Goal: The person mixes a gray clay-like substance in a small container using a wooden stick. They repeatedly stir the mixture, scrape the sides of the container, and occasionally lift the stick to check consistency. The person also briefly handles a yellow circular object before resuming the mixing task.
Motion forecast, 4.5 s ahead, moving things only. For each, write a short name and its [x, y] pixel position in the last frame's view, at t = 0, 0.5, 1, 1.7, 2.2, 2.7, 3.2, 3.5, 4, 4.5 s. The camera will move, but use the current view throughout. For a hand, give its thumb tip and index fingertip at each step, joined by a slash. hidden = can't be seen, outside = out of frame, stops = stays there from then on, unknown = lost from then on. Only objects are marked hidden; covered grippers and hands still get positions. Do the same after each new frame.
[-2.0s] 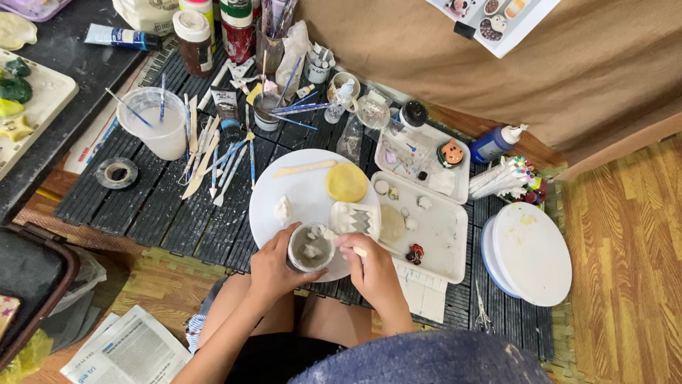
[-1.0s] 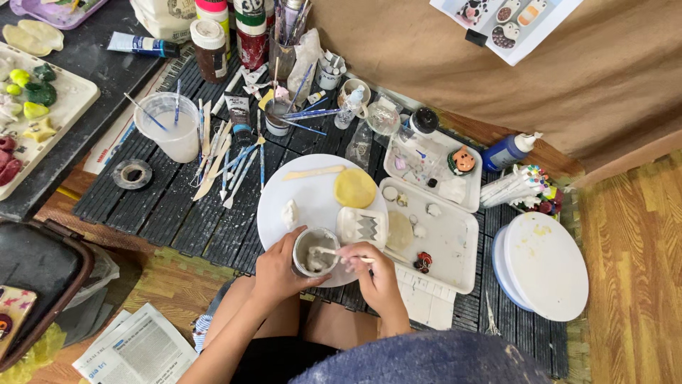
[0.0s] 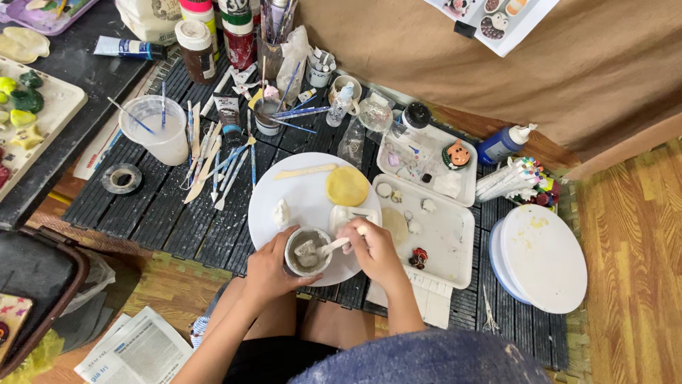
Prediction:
small plastic cup of gray clay: [308, 252] [306, 251] [305, 249] [307, 250] [306, 249] [309, 249] [313, 253] [314, 254] [320, 260] [318, 254]
wooden stirring stick: [338, 243] [347, 245] [321, 270] [339, 261] [332, 245] [326, 265] [344, 267] [351, 268] [362, 274] [363, 272]
right hand: [350, 231]/[344, 235] [361, 241]/[356, 241] [321, 283]/[316, 271] [355, 260]/[349, 258] [346, 231]/[333, 238] [350, 275]/[339, 280] [381, 271]/[367, 278] [387, 273]/[378, 275] [376, 276]/[382, 281] [380, 280]/[379, 272]

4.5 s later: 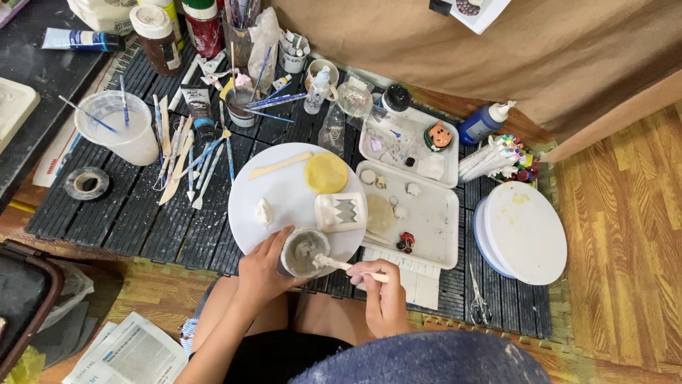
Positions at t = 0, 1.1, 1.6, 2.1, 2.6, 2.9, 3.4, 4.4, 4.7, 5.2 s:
wooden stirring stick: [352, 268] [322, 262] [321, 257] [319, 256] [323, 259] [326, 246] [335, 252] [327, 241] [330, 253] [331, 263]
right hand: [368, 274]/[367, 266] [330, 266]/[325, 263] [334, 265]/[332, 263] [332, 260]/[321, 255] [336, 270]/[334, 271] [340, 240]/[333, 241] [350, 244]/[342, 237] [332, 239]/[327, 236] [327, 257]/[330, 252] [340, 270]/[327, 266]

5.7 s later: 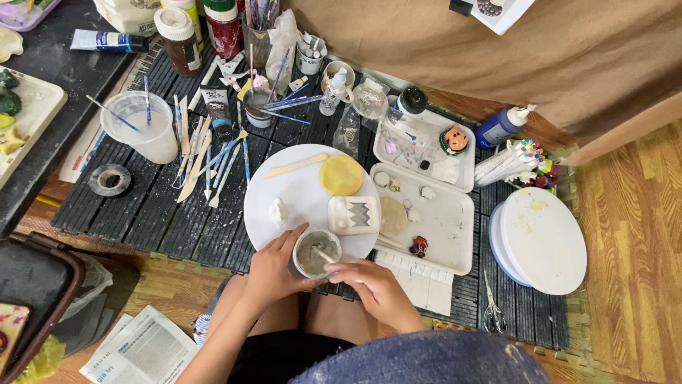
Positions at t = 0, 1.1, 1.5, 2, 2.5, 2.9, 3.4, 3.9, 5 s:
wooden stirring stick: [334, 262] [352, 251] [342, 264] [338, 266] [351, 261] [351, 267] [361, 270] [345, 259] [349, 248]
right hand: [347, 279]/[334, 276] [372, 237]/[365, 252] [373, 254]/[361, 262] [370, 267]/[350, 270] [360, 265]/[368, 267] [356, 267]/[364, 271] [369, 271]/[378, 274] [343, 265]/[354, 262] [363, 239]/[360, 237]

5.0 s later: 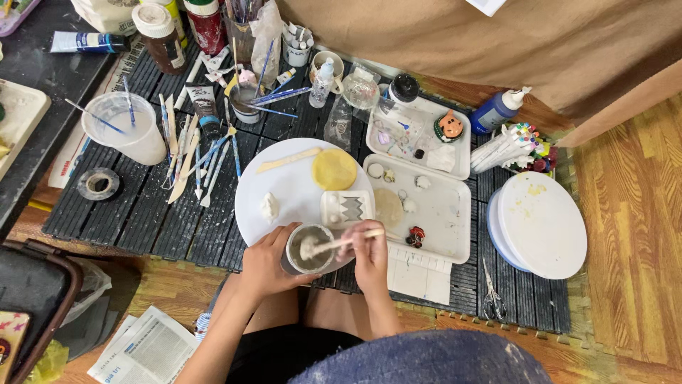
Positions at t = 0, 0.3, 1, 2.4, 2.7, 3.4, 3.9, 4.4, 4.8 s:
wooden stirring stick: [342, 242] [337, 241] [347, 247] [334, 249] [319, 255] [339, 256] [331, 271] [334, 244] [331, 266]
right hand: [356, 232]/[353, 231] [344, 239]/[347, 236] [360, 249]/[351, 246] [342, 257]/[334, 256] [324, 258]/[323, 263] [348, 247]/[343, 255] [342, 274]/[337, 280] [339, 243]/[338, 244] [338, 266]/[335, 270]

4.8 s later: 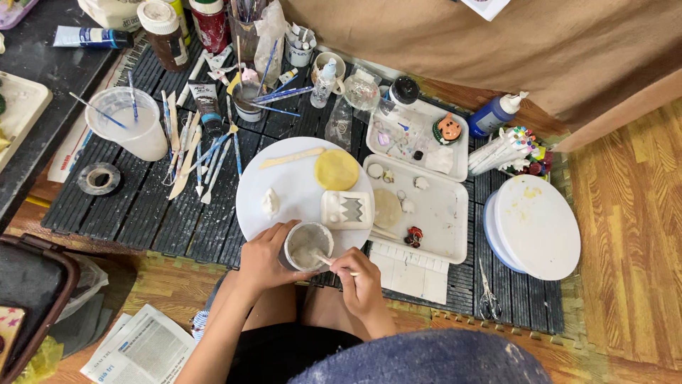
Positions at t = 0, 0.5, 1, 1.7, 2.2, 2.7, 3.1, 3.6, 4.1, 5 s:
wooden stirring stick: [332, 263] [331, 269] [331, 265] [341, 249] [341, 252] [345, 257] [345, 263] [326, 261] [338, 267] [343, 264]
right hand: [340, 264]/[336, 268] [336, 269]/[330, 276] [341, 262]/[332, 275] [369, 233]/[354, 250] [372, 238]/[359, 251] [377, 251]/[361, 257] [367, 262]/[349, 264] [353, 279]/[329, 276] [373, 274]/[354, 281] [375, 271]/[355, 279]

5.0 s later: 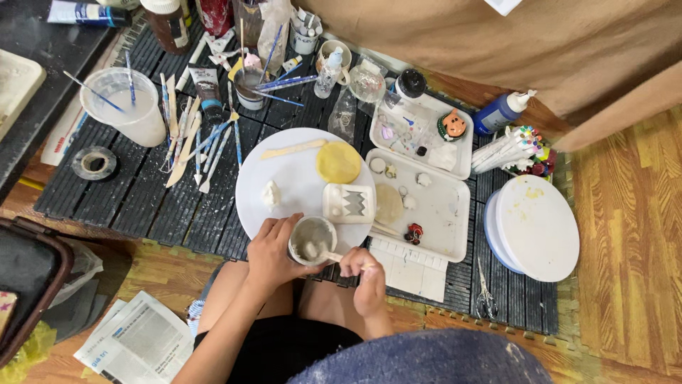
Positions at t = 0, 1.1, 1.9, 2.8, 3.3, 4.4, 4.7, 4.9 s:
wooden stirring stick: [342, 259] [330, 246] [329, 231] stops
round yellow sponge: [339, 162] [339, 162] [339, 162] [117, 63] [132, 105] [119, 75] [137, 85] [145, 71]
left hand: [322, 261]/[298, 216] [321, 260]/[298, 215] [314, 263]/[282, 211] [194, 185]/[162, 167] [190, 181]/[158, 165] [186, 180]/[154, 166] [186, 179]/[155, 166] [190, 182]/[160, 167]
right hand: [375, 267]/[355, 275] [347, 243]/[340, 253] [365, 151]/[371, 141] [143, 59]/[99, 49] [139, 97]/[130, 97] [124, 79]/[116, 55] [135, 91]/[134, 68] [148, 75]/[154, 50]

